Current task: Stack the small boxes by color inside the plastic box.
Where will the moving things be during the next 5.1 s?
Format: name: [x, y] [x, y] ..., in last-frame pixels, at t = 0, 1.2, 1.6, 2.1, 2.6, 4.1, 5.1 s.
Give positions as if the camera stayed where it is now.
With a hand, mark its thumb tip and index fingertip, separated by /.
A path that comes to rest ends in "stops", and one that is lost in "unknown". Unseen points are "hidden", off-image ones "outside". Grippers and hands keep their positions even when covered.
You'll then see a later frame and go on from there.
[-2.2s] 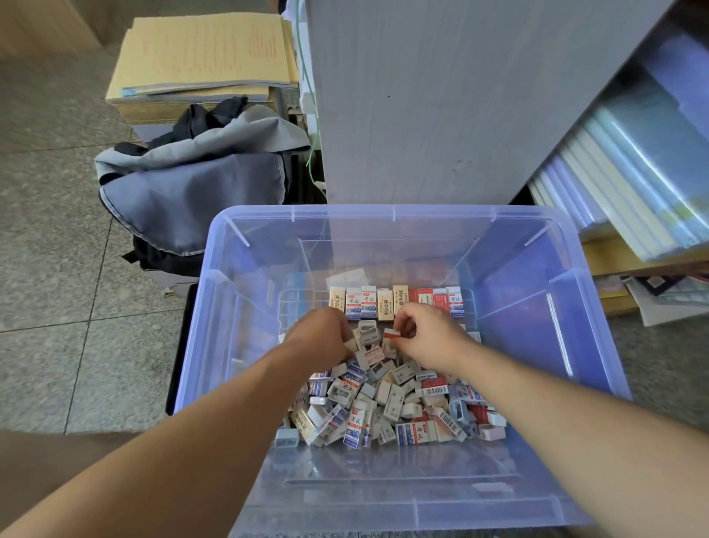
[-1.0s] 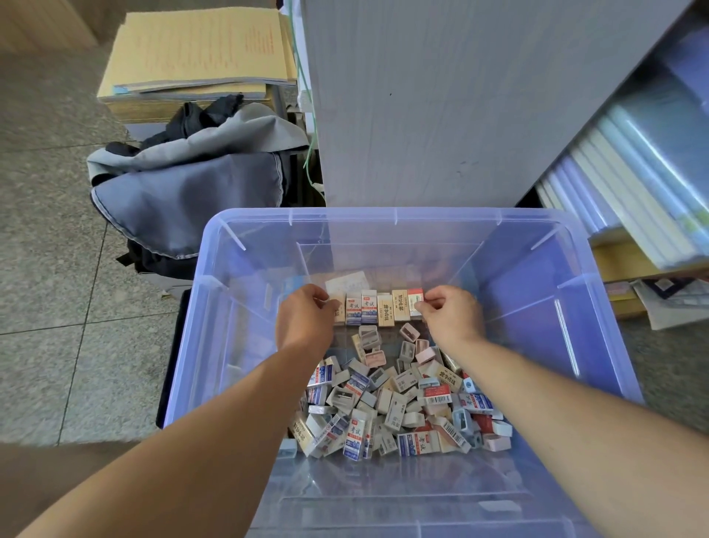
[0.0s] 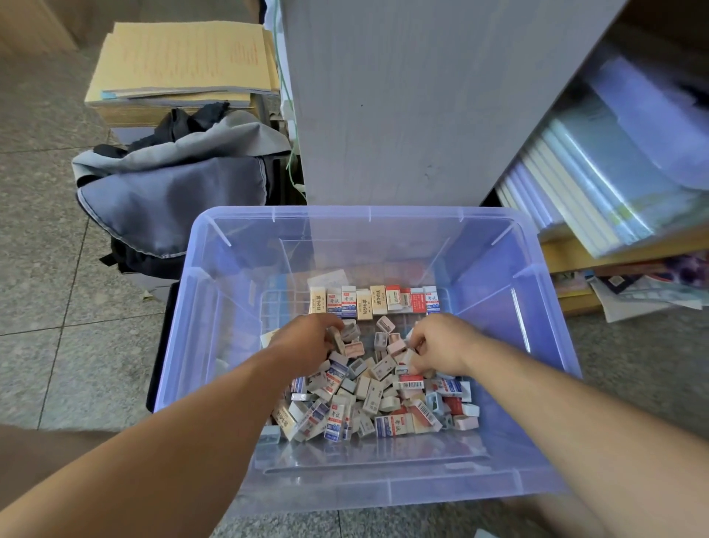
tan small box: [337, 339] [335, 296] stops
tan small box: [410, 357] [353, 298] stops
tan small box: hidden hidden [319, 336] [323, 336] hidden [339, 299] [361, 297]
tan small box: hidden hidden hidden hidden [412, 333] [394, 302] [373, 295]
left hand: [320, 340]/[342, 327] [331, 302]/[326, 310] [297, 322]/[302, 317] [322, 349]/[323, 336] [322, 349]/[325, 348] [345, 305]/[340, 312] [351, 300]/[344, 293]
right hand: [409, 372]/[415, 361] [352, 298]/[362, 292] [366, 304]/[364, 300] [382, 349]/[382, 344] [410, 339]/[418, 330] [387, 300]/[399, 291] [373, 291]/[377, 286]

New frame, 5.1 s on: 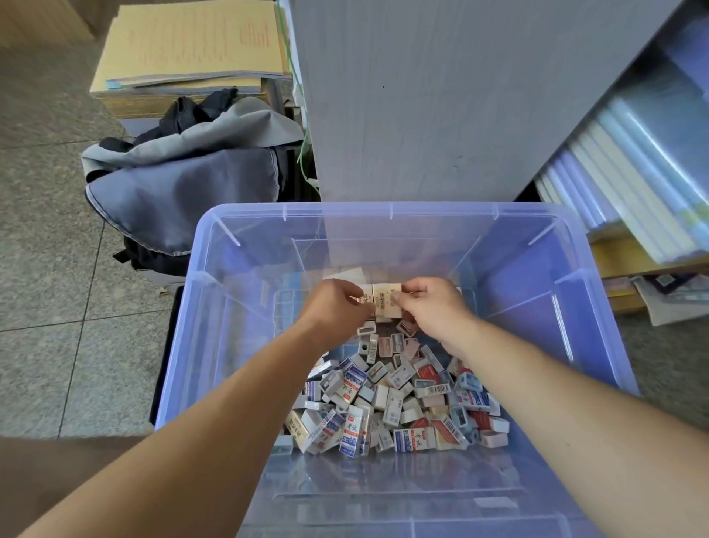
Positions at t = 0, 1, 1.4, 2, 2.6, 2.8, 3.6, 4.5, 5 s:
red small box: hidden hidden hidden hidden [382, 347] [404, 296] [414, 297] stops
blue and white small box: hidden hidden hidden hidden hidden hidden [398, 305] [430, 301] [429, 302]
left hand: [369, 304]/[362, 295] [350, 359]/[354, 368] [359, 367]/[356, 357] [344, 356]/[352, 356] [332, 352]/[340, 343] [346, 328]/[349, 322] [391, 320]/[383, 313] [336, 316]/[321, 296] [397, 404]/[397, 382]
right hand: [392, 294]/[397, 288] [393, 351]/[387, 327] [387, 351]/[362, 329] [392, 349]/[376, 346] [388, 345]/[382, 333] [408, 298]/[411, 292] [394, 305]/[399, 308] [446, 298]/[437, 293] [427, 408]/[422, 389]

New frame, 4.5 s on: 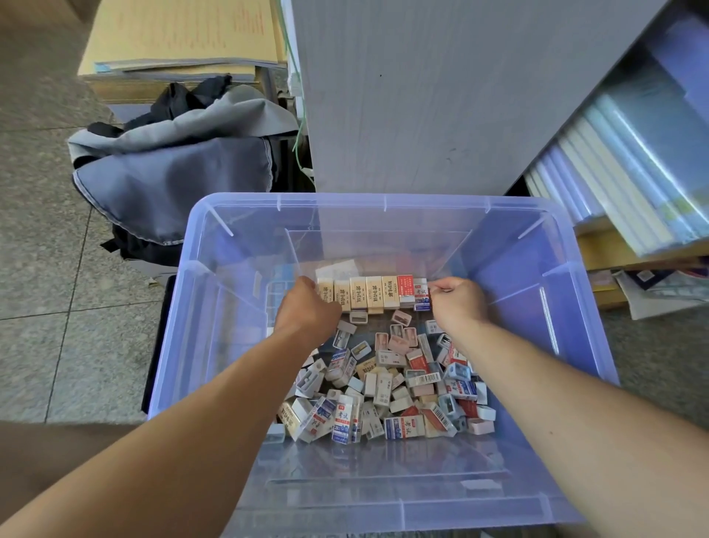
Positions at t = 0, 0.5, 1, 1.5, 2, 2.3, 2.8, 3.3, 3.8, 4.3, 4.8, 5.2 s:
white small box: hidden hidden hidden [378, 317] [410, 286] [420, 287] stops
white small box: hidden hidden hidden hidden hidden hidden hidden [343, 359] [317, 294] [325, 290] stops
red small box: hidden hidden hidden hidden hidden hidden hidden hidden [408, 300] [344, 286] stops
left hand: [329, 306]/[314, 287] [388, 392]/[388, 371] [387, 374]/[381, 360] [373, 313]/[374, 297] [354, 289]/[353, 274] [331, 304]/[314, 278] [352, 366]/[354, 356] [343, 380]/[345, 349] [312, 310]/[320, 275] [324, 301]/[318, 276] [340, 358]/[345, 357] [342, 422]/[349, 393]
right hand: [437, 289]/[428, 285] [417, 396]/[413, 378] [446, 300]/[453, 300] [434, 288]/[443, 287] [414, 295]/[417, 286] [420, 294]/[423, 288] [412, 352]/[418, 348] [423, 428]/[434, 404] [411, 289]/[408, 287] [338, 281]/[349, 289] [388, 394]/[386, 387] [403, 439]/[397, 411]

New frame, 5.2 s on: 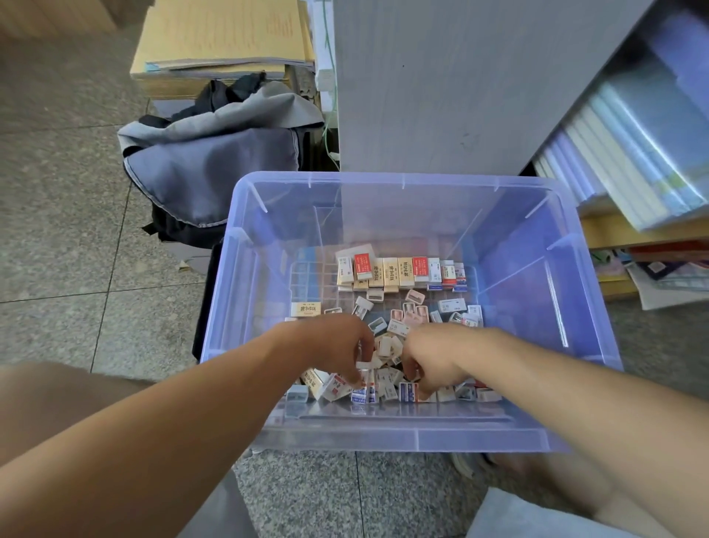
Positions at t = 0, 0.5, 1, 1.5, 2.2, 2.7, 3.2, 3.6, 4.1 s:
blue and white small box with red print: [360, 387] [360, 375] [375, 281] [379, 277] [376, 271] stops
blue and white small box with red print: [412, 392] [411, 394] [404, 265] [393, 268] stops
blue and white small box with red print: hidden hidden hidden hidden hidden hidden [364, 361] [355, 312] [345, 258]
left hand: [361, 383]/[367, 360] [365, 361]/[376, 350] [375, 265]/[364, 258] [377, 256]/[357, 259] [354, 260]/[338, 256] [357, 281]/[349, 279] [354, 369]/[371, 360] [373, 330]/[370, 325] [341, 263]/[337, 260]
right hand: [417, 400]/[411, 378] [420, 388]/[419, 386] [405, 272]/[410, 265] [393, 277]/[403, 269] [376, 282]/[398, 262] [400, 322]/[400, 314] [409, 365]/[411, 356] [401, 349]/[403, 345] [375, 263]/[378, 260]

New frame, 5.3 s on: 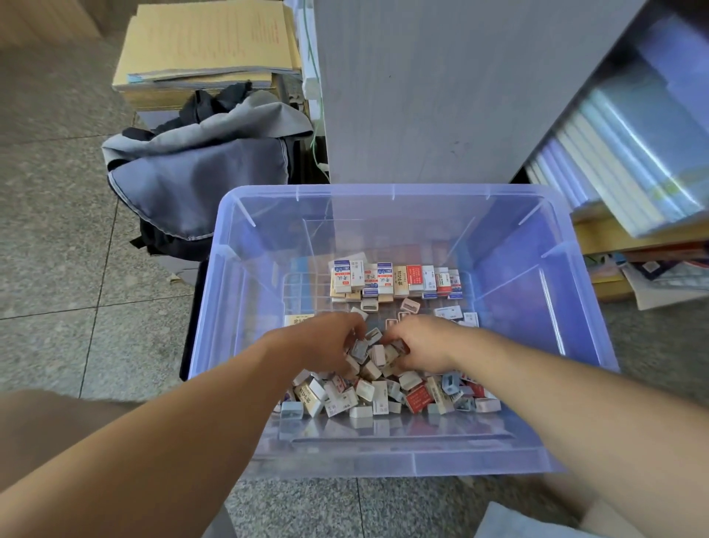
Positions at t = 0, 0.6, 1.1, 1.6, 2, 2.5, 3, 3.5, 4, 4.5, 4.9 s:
blue and white small box with red print: hidden [344, 378] [342, 382] [354, 287] [371, 272] stops
tan small box: hidden hidden [389, 370] [400, 330] [390, 275] [388, 273] stops
white small box: hidden hidden hidden hidden hidden hidden hidden hidden hidden [413, 300] [403, 278]
left hand: [349, 373]/[361, 340] [340, 388]/[335, 368] [334, 393]/[327, 374] [356, 292]/[342, 298] [374, 276]/[360, 288] [372, 275]/[360, 294] [377, 334]/[382, 333] [382, 360]/[387, 343] [374, 353]/[382, 344] [378, 358]/[387, 348] [377, 357]/[390, 332]
right hand: [390, 371]/[383, 346] [390, 375]/[390, 356] [397, 373]/[388, 361] [401, 339]/[393, 332] [390, 281]/[396, 274] [387, 274]/[396, 277] [395, 349]/[390, 342] [408, 355]/[405, 342] [419, 367]/[413, 354] [407, 294]/[408, 287] [404, 276]/[413, 270]

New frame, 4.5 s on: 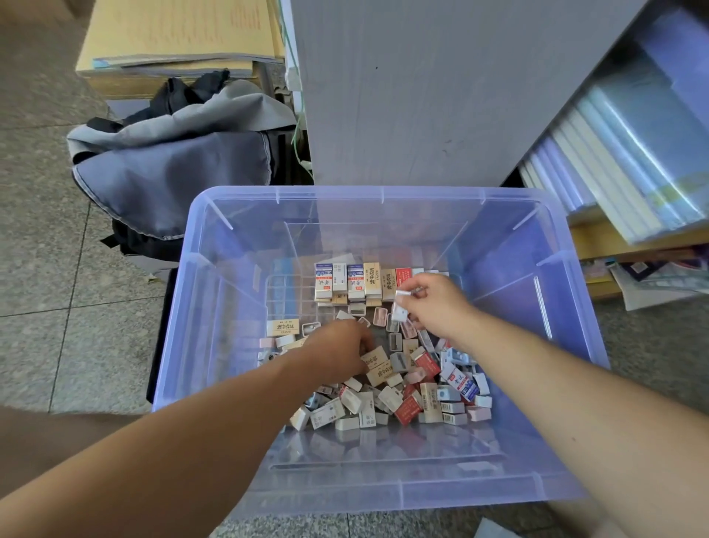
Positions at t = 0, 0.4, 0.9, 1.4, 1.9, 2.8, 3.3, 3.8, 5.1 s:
white small box: [401, 305] [391, 281] stops
tan small box: [374, 358] [375, 354] [376, 355] [414, 281] [403, 279] stops
tan small box: [381, 373] [381, 373] [381, 373] [383, 372] [384, 370] [414, 293] [427, 276] [420, 280] [420, 288]
tan small box: hidden hidden hidden hidden hidden [410, 352] [410, 352] [402, 355] [430, 280]
left hand: [365, 364]/[374, 354] [364, 363]/[377, 337] [370, 361]/[376, 350] [376, 365]/[379, 347] [373, 378]/[381, 365] [385, 324]/[387, 311] [404, 354]/[418, 327] [390, 351]/[393, 345] [389, 314]/[384, 293]
right hand: [396, 298]/[396, 290] [393, 279]/[401, 273] [386, 354]/[377, 340] [425, 281]/[423, 284] [408, 287]/[411, 283] [419, 285]/[418, 284] [434, 281]/[433, 284] [429, 284]/[427, 280] [434, 283]/[438, 275]

